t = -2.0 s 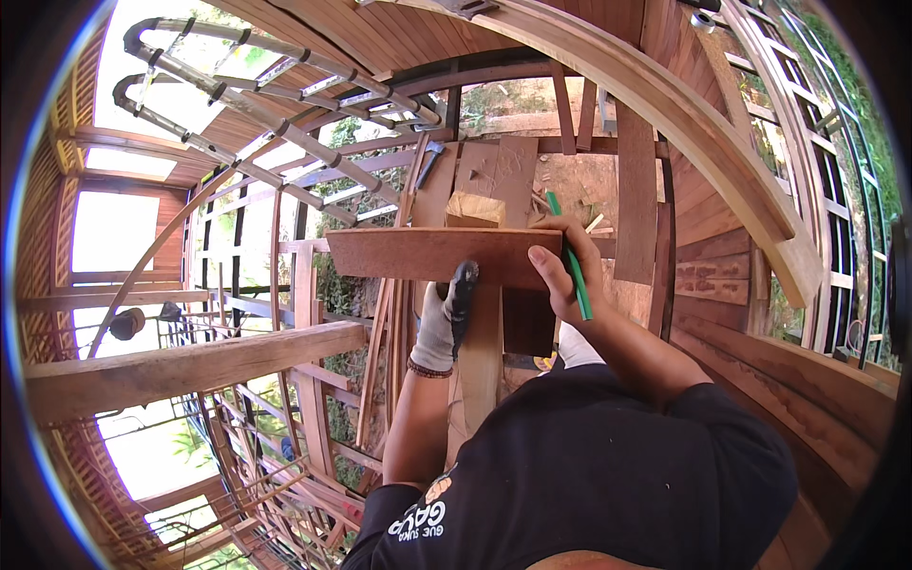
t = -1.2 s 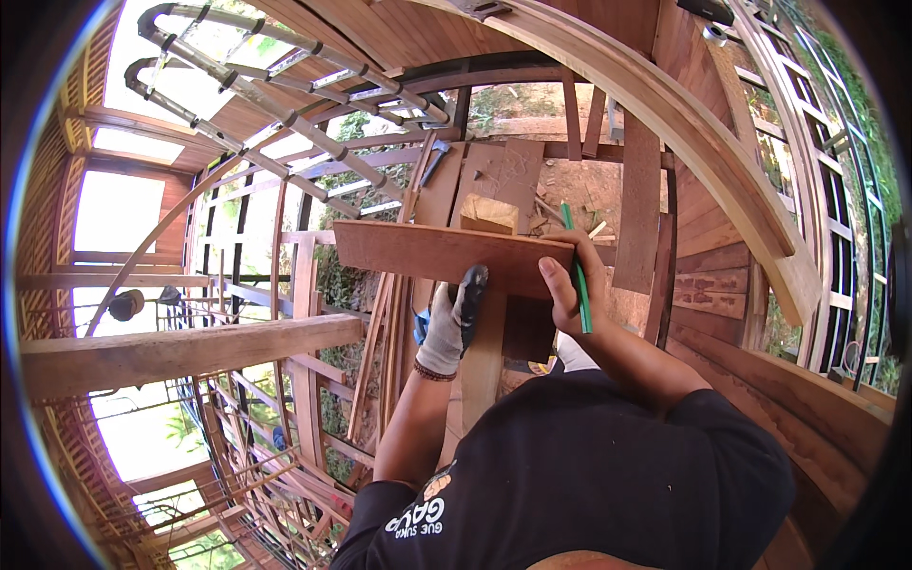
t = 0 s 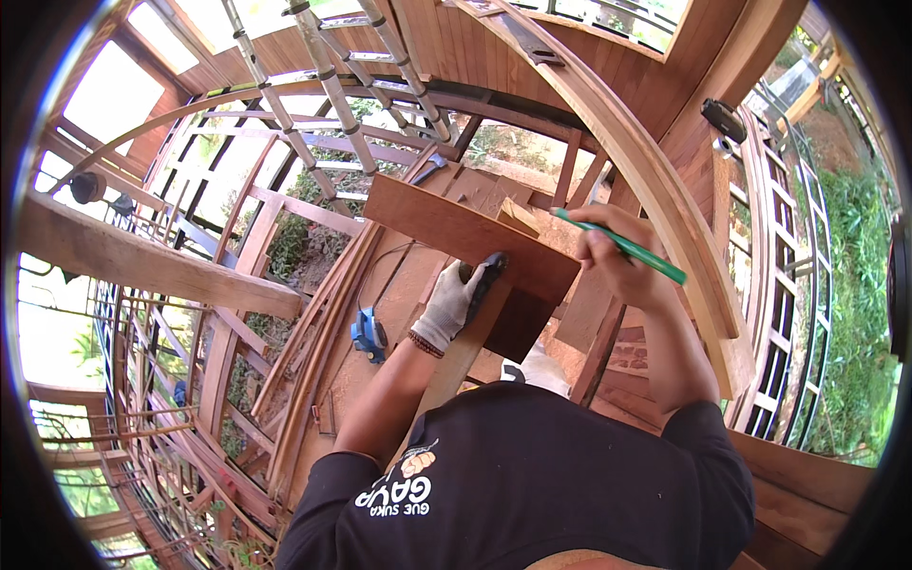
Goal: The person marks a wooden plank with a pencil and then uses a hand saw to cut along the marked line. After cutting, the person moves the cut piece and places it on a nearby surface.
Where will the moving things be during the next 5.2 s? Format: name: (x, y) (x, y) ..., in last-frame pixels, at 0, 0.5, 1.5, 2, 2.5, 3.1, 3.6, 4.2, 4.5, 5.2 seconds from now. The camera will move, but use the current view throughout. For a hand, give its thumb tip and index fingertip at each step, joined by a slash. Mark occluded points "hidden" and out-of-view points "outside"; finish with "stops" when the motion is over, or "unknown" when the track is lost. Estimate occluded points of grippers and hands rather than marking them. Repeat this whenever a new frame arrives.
dark wooden try square: (484, 239) (481, 239) (482, 260) (490, 245) (457, 267) (466, 266) (469, 264) (466, 261) stops
green carpenter pencil: (621, 244) (548, 211) (586, 293) (591, 303) (548, 307) (552, 312) (556, 310) (603, 279) (547, 246) (604, 252)
long light wooden plank: (452, 368) (452, 369) (435, 363) (425, 372) (427, 384) stops
left hand: (494, 265)/(495, 267) (488, 274)/(487, 265) (451, 280)/(484, 280) (479, 304)/(481, 280) (462, 300)/(462, 287) (472, 295)/(476, 290) (475, 296)/(475, 293) (478, 295)/(477, 288) stops
right hand: (594, 232)/(573, 219) (526, 225)/(522, 224) (554, 289)/(557, 267) (564, 290)/(576, 268) (526, 295)/(532, 276) (533, 299)/(539, 279) (538, 298)/(544, 277) (588, 264)/(577, 253) (524, 247)/(521, 240) (569, 253)/(562, 249)

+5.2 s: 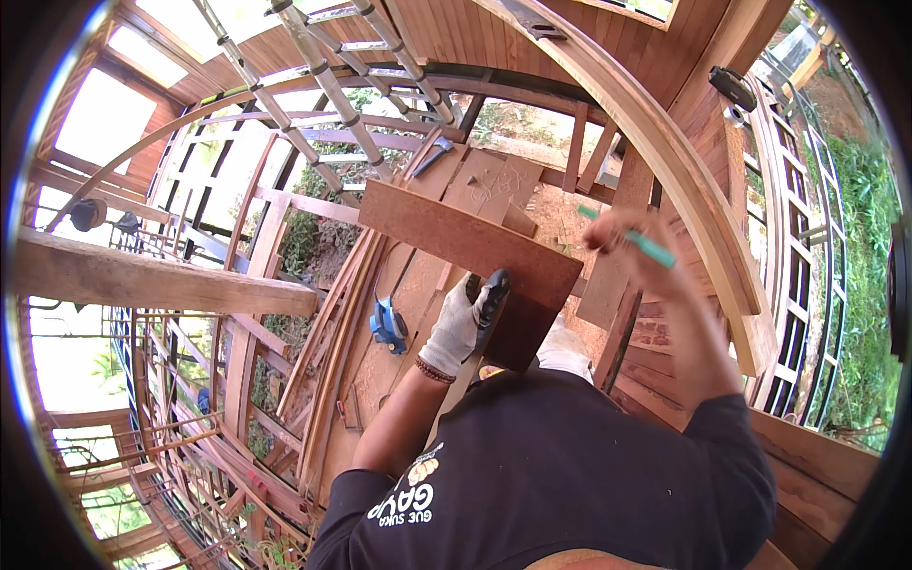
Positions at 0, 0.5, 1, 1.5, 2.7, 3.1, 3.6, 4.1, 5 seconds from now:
dark wooden try square: (482, 247) (627, 183) (581, 213) (580, 203) (468, 307) (466, 305) (467, 300) (465, 293) (462, 300)
green carpenter pencil: (630, 237) (720, 284) (652, 282) (667, 293) (555, 324) (555, 321) (555, 320) (563, 322) (537, 269)
long light wooden plank: (459, 385) (460, 371) (450, 404) (446, 407) (464, 404) (464, 402) (459, 403) (451, 420) (461, 409)
left hand: (501, 283)/(500, 276) (466, 280)/(520, 301) (501, 324)/(467, 296) (498, 324)/(447, 297) (478, 327)/(466, 304) (473, 329)/(460, 308) (478, 327)/(471, 308) (488, 316)/(484, 301) (491, 320)/(484, 303)
right hand: (594, 240)/(586, 235) (688, 248)/(682, 219) (624, 253)/(622, 239) (636, 264)/(636, 237) (529, 337)/(531, 320) (531, 338)/(534, 322) (530, 334)/(527, 312) (541, 319)/(533, 295) (510, 280)/(502, 276)

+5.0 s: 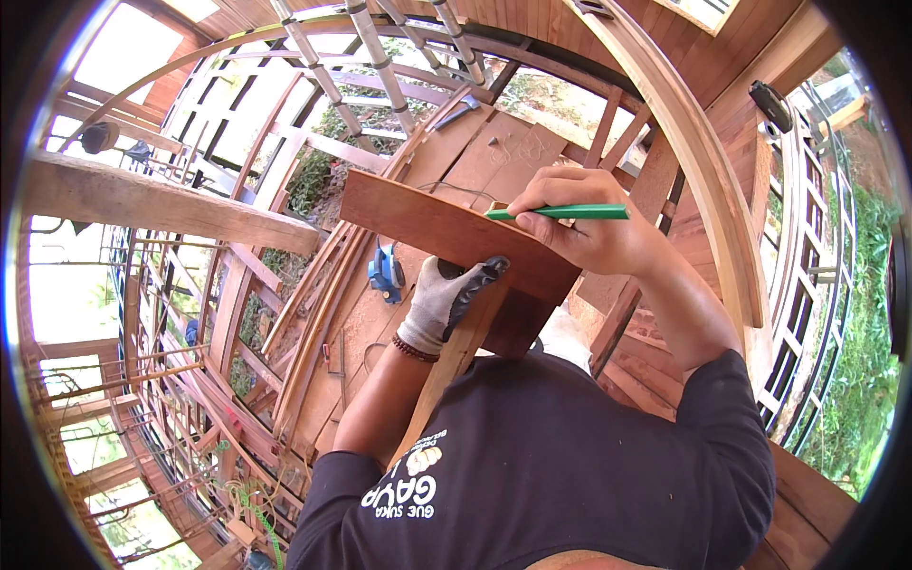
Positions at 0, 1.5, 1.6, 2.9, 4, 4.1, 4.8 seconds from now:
dark wooden try square: (473, 239) (619, 160) (617, 164) (481, 182) (433, 231) (424, 198) (451, 224)
green carpenter pencil: (561, 212) (708, 259) (706, 261) (585, 251) (517, 234) (552, 219) (613, 283)
long light wooden plank: (452, 356) (427, 375) (424, 379) (435, 355) (430, 325) (411, 341) (409, 339)
left hand: (500, 266)/(495, 247) (480, 289)/(452, 247) (482, 292)/(451, 248) (458, 229)/(477, 227) (405, 354)/(412, 358) (394, 351)/(399, 351) (427, 298)/(447, 323)
right hand: (530, 219)/(523, 213) (678, 231)/(678, 215) (676, 233)/(676, 217) (550, 237)/(541, 211) (479, 239)/(477, 227) (507, 214)/(508, 198) (563, 273)/(575, 246)

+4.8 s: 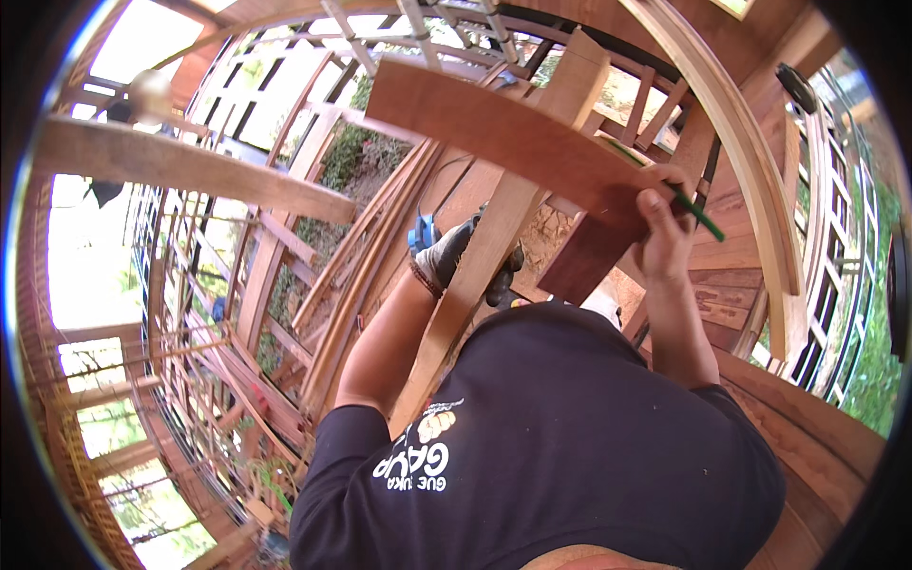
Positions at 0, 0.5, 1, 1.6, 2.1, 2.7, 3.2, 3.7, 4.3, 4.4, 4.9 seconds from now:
dark wooden try square: (530, 145) (520, 207) (521, 196) (518, 202) (522, 211) (525, 205) (522, 202) stops
green carpenter pencil: (684, 202) (619, 237) (619, 235) (607, 239) (609, 252) (623, 254) (621, 249) (623, 251) (617, 249) (617, 249) (655, 227)
long light wooden plank: (477, 271) (502, 267) (500, 267) (502, 272) (504, 283) (503, 300) (501, 300) (503, 301) (499, 299) stops
left hand: (499, 226)/(516, 255) (502, 161)/(528, 167) (499, 182)/(521, 182) (524, 227)/(527, 216) (530, 232)/(530, 219) (551, 230)/(552, 218) (552, 230)/(553, 218) (553, 229)/(555, 222) (549, 228)/(552, 216) stops
right hand: (640, 192)/(647, 169) (582, 230)/(600, 217) (583, 222)/(604, 214) (570, 227)/(593, 220) (577, 240)/(593, 234) (595, 239)/(610, 231) (594, 238)/(609, 228) (598, 239)/(610, 230) (592, 236)/(605, 227) (594, 235)/(604, 228) (632, 206)/(623, 199)

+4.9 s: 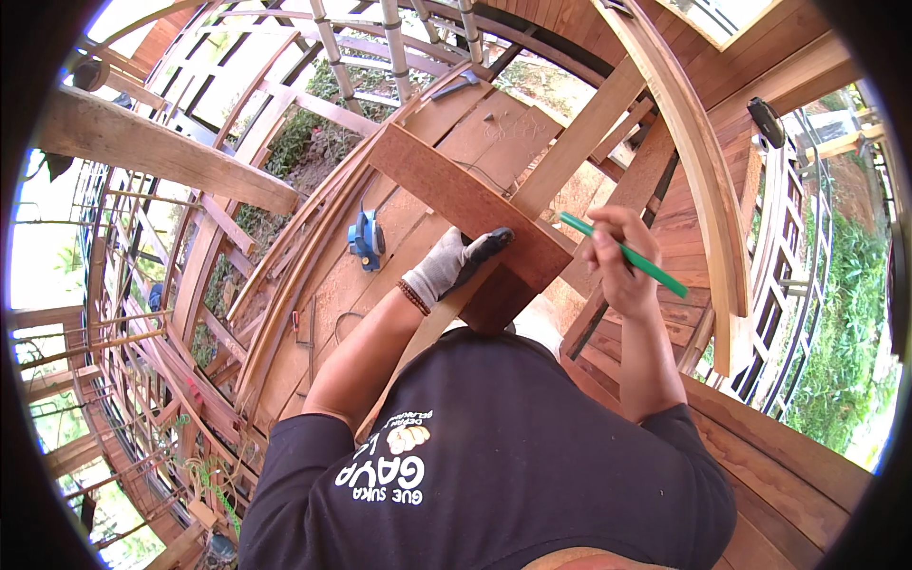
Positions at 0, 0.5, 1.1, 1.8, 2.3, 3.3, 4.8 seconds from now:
dark wooden try square: (476, 209) (478, 207) (484, 216) (635, 142) (551, 173) (448, 228) (459, 243)
green carpenter pencil: (624, 254) (569, 207) (578, 288) (714, 287) (667, 274) (558, 283) (563, 307)
long light wooden plank: (445, 313) (446, 313) (452, 300) (464, 304) (456, 291) (434, 309) (436, 320)
left hand: (508, 237)/(507, 223) (510, 239)/(506, 227) (497, 237)/(498, 226) (495, 289)/(507, 270) (483, 278)/(459, 251) (466, 264)/(460, 233) (472, 260)/(462, 234)
right hand: (603, 230)/(594, 221) (543, 209)/(545, 210) (546, 269)/(553, 250) (690, 244)/(688, 208) (637, 253)/(635, 219) (517, 275)/(518, 248) (516, 293)/(520, 271)

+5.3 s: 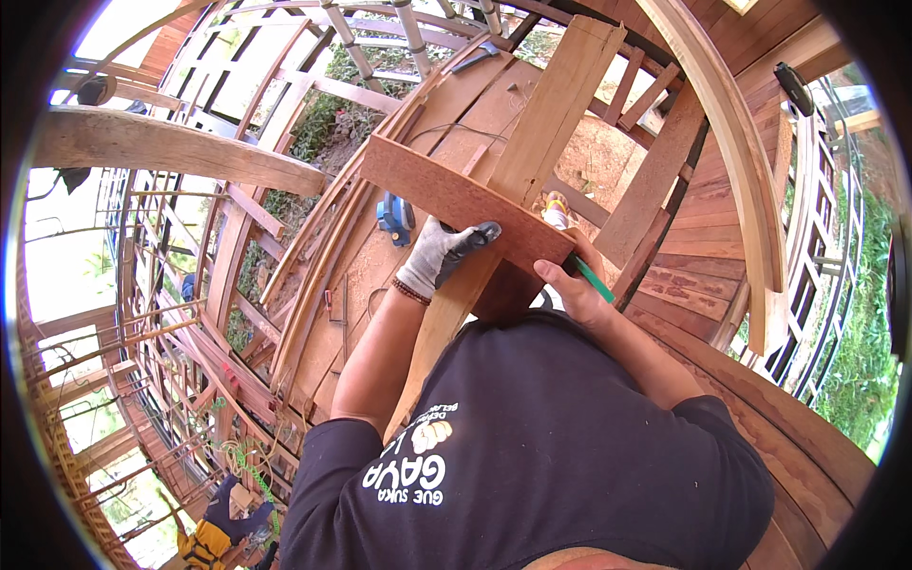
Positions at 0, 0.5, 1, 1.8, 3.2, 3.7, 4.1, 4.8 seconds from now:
dark wooden try square: (476, 211) (469, 207) (436, 221) (456, 218) hidden (616, 94) (638, 149) (493, 113)
green carpenter pencil: (590, 275) (634, 234) (568, 235) (589, 247) hidden hidden (672, 154) (520, 115)
long light wooden plank: (457, 295) (457, 293) (453, 319) (460, 306) (451, 335) (480, 290) (514, 223) (493, 181)
left hand: (493, 229)/(485, 205) (493, 231)/(483, 204) (498, 255)/(481, 220) (497, 248)/(486, 218) (534, 244)/(499, 205) (546, 237)/(513, 205) (531, 229)/(504, 209) (498, 194)/(480, 176)
right hand: (539, 263)/(543, 239) (622, 220)/(603, 204) (546, 223)/(536, 215) (571, 236)/(565, 231) (645, 130)/(642, 132) (642, 109)/(642, 112) (654, 151)/(659, 157) (508, 118)/(510, 118)

